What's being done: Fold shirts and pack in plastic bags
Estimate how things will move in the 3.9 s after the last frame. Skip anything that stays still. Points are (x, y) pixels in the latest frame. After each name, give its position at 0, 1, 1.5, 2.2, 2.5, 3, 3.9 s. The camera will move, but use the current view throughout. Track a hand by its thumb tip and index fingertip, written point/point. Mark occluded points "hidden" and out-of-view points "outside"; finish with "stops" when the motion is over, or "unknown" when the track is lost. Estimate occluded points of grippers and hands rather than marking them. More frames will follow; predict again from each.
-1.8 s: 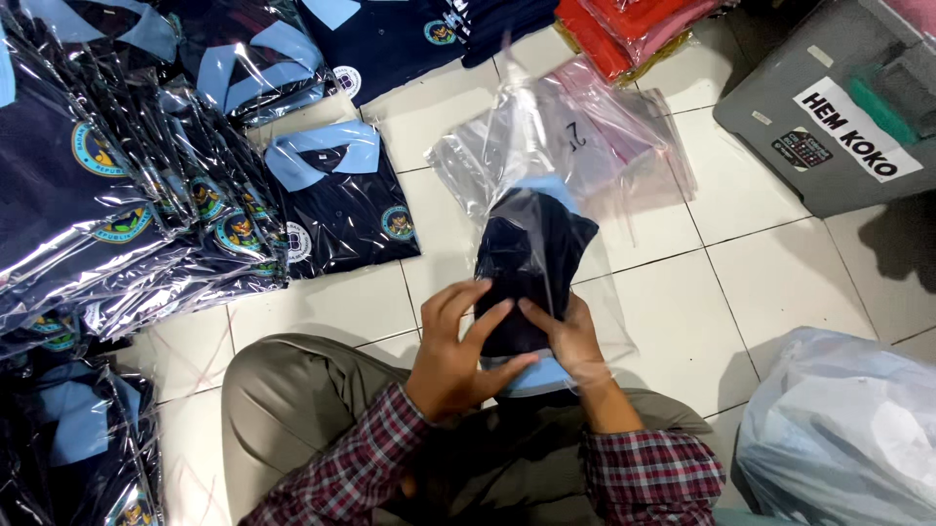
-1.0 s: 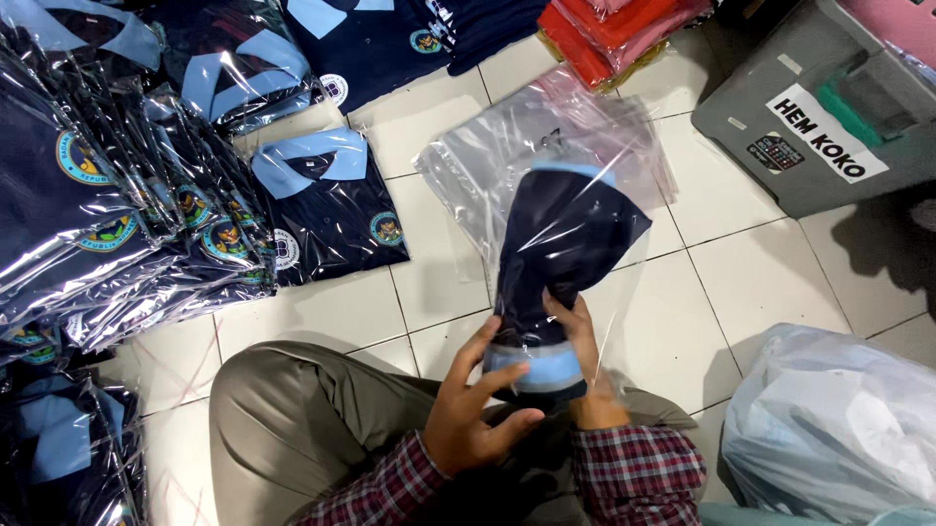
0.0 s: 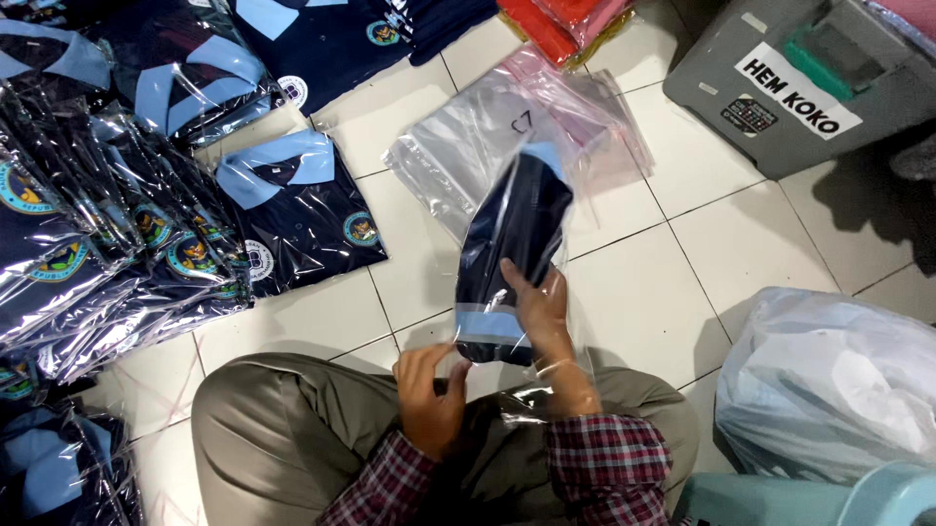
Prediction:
navy polo shirt with light blue collar: (515, 251) (459, 268) (461, 276) (457, 281) (450, 281) (457, 292) (460, 293)
clear plastic bag: (518, 260) (466, 277) (467, 285) (459, 291) stops
left hand: (460, 361)/(454, 345) (415, 308)/(455, 319) (458, 391)/(432, 344) (442, 396)/(420, 355) (402, 279)/(388, 284) (426, 257)/(383, 243) (523, 339)/(515, 341)
right hand: (513, 269)/(521, 255) (462, 289)/(471, 272) (467, 292)/(471, 281) (462, 293)/(476, 274) (425, 293)/(478, 256) (478, 296)/(489, 253) (444, 303)/(467, 257)

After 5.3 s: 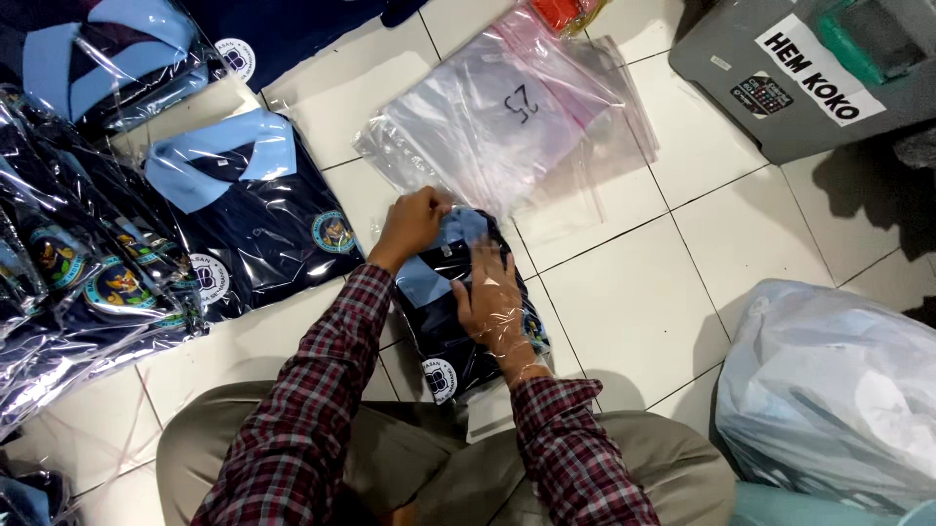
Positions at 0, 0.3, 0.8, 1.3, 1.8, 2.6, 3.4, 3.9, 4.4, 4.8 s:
navy polo shirt with light blue collar: (468, 304) (468, 302) (471, 305) (471, 296) (463, 291) (477, 315) (479, 314) (452, 399) (443, 367) (460, 386)
clear plastic bag: (468, 307) (468, 305) (471, 308) (471, 299) (465, 298) (478, 321) (479, 317) (451, 392) (441, 360) (459, 375)
left hand: (447, 208)/(439, 209) (469, 197)/(452, 200) (494, 196)/(469, 183) (492, 184)/(486, 187) (500, 347)/(497, 290) (435, 388)/(455, 357) (442, 369)/(452, 358) (392, 344)/(403, 339) (379, 379)/(378, 338) (417, 410)/(387, 332)
right hand: (445, 282)/(468, 240) (446, 277)/(474, 235) (443, 284)/(466, 237) (436, 277)/(468, 231) (454, 279)/(480, 234) (517, 401)/(513, 399) (549, 329)/(551, 298) (549, 343)/(540, 287) (502, 293)/(496, 279) (536, 321)/(538, 312)

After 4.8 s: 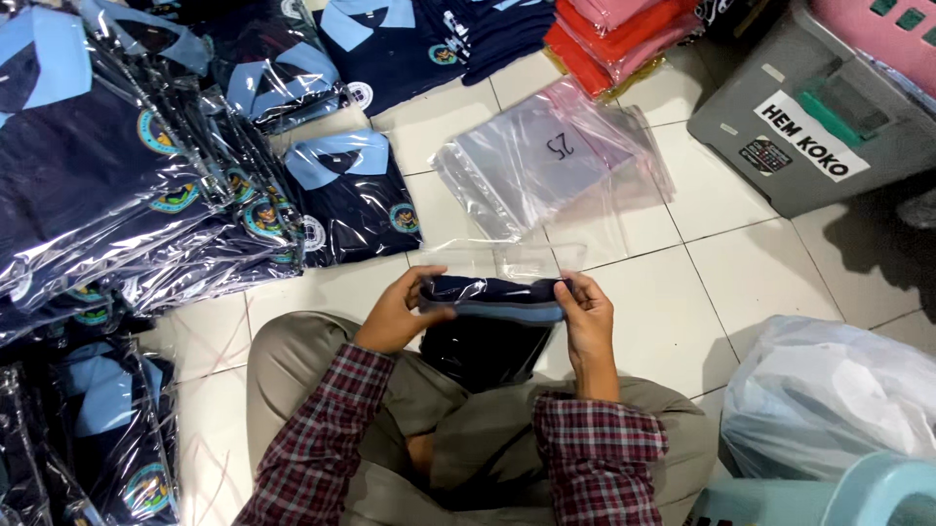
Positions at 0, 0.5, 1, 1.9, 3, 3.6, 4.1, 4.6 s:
navy polo shirt with light blue collar: (490, 321) (479, 301) (469, 308) (485, 286) (485, 301) stops
clear plastic bag: (490, 313) (479, 298) (468, 301) (485, 282) (486, 295) stops
left hand: (456, 324)/(442, 267) (452, 288)/(425, 265) (426, 294)/(415, 265) (459, 227)/(433, 207) (534, 250)/(527, 242) (551, 217)/(550, 217) stops
right hand: (555, 282)/(558, 279) (566, 278)/(559, 264) (537, 274)/(540, 274) (543, 235)/(547, 235) (553, 230)/(550, 225) stops

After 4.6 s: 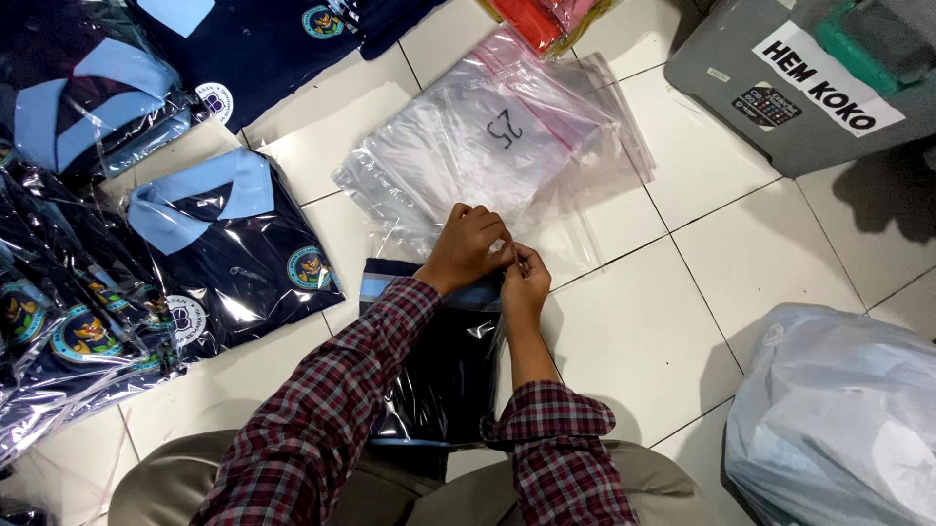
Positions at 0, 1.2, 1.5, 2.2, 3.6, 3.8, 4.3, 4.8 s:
left hand: (509, 241)/(503, 242) (36, 101)/(51, 100) (163, 254)/(144, 247) (390, 247)/(386, 246) (379, 263)/(381, 257) (374, 267)/(379, 256) stops
right hand: (509, 249)/(507, 242) (524, 258)/(526, 247) (516, 269)/(519, 260) (515, 273)/(520, 265) (518, 274)/(518, 270) (520, 276)/(518, 269) (533, 248)/(510, 265) (511, 260)/(512, 252)

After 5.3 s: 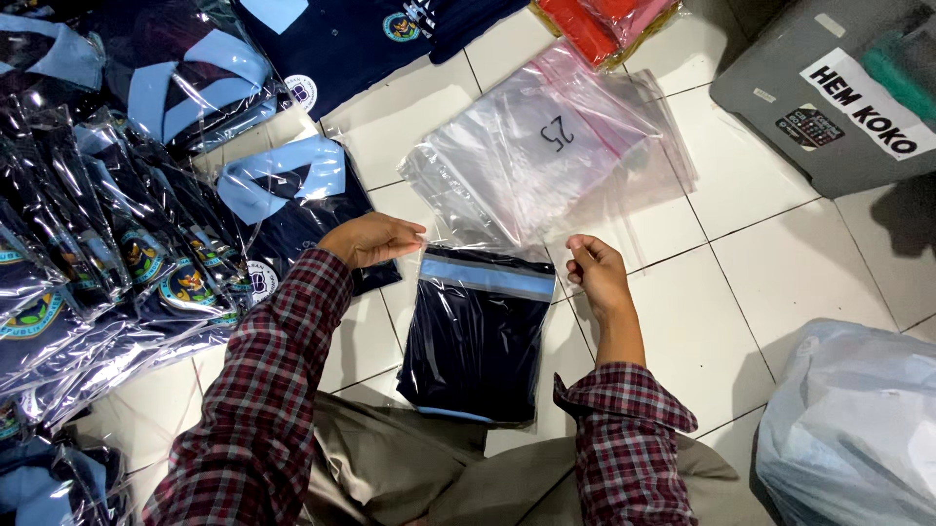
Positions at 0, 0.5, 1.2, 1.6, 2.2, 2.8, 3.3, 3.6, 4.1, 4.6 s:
left hand: (421, 239)/(424, 230) (433, 226)/(424, 217) (552, 354)/(554, 305) (552, 353)/(553, 305) (551, 353)/(554, 304) (552, 353)/(555, 306) (527, 240)/(520, 223) (514, 231)/(511, 232) (507, 228)/(504, 226) (506, 223)/(505, 225)
right hand: (573, 240)/(567, 242) (575, 241)/(568, 241) (579, 234)/(573, 236) (549, 256)/(545, 242) (548, 250)/(545, 246) (547, 230)/(547, 232) (552, 232)/(549, 233) (553, 228)/(555, 224) (483, 292)/(490, 260) (481, 293)/(489, 262)

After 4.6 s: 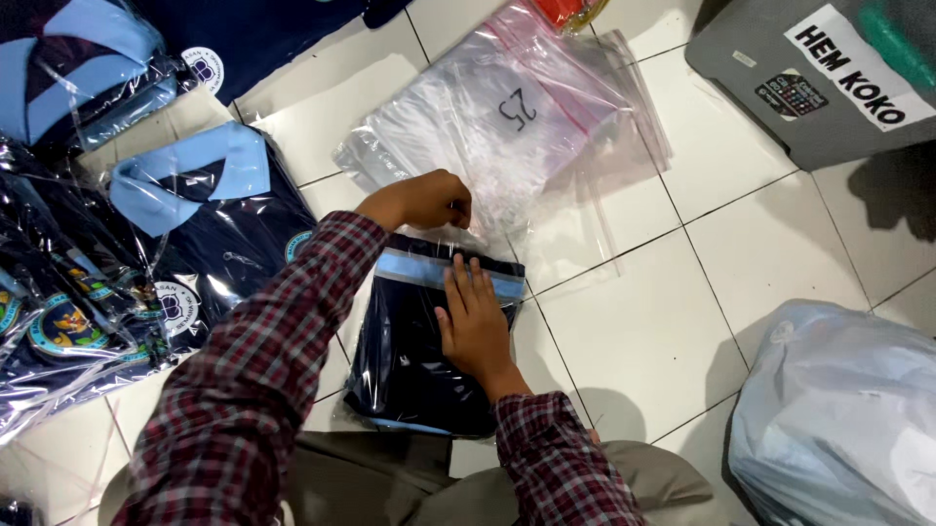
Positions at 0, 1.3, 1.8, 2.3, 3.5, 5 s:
navy polo shirt with light blue collar: (436, 336) (442, 339) (446, 338) (449, 342) (450, 359) (450, 357)
clear plastic bag: (437, 329) (444, 332) (448, 331) (450, 334) (450, 352) (453, 348)
left hand: (462, 219)/(461, 221) (491, 350)/(485, 289) (503, 337)/(498, 280) (502, 346)/(494, 290) (502, 365)/(507, 314) (431, 235)/(426, 225)
right hand: (437, 303)/(444, 267) (481, 231)/(479, 233) (496, 229)/(496, 233) (494, 226)/(492, 231) (474, 237)/(476, 224) (550, 275)/(552, 257)

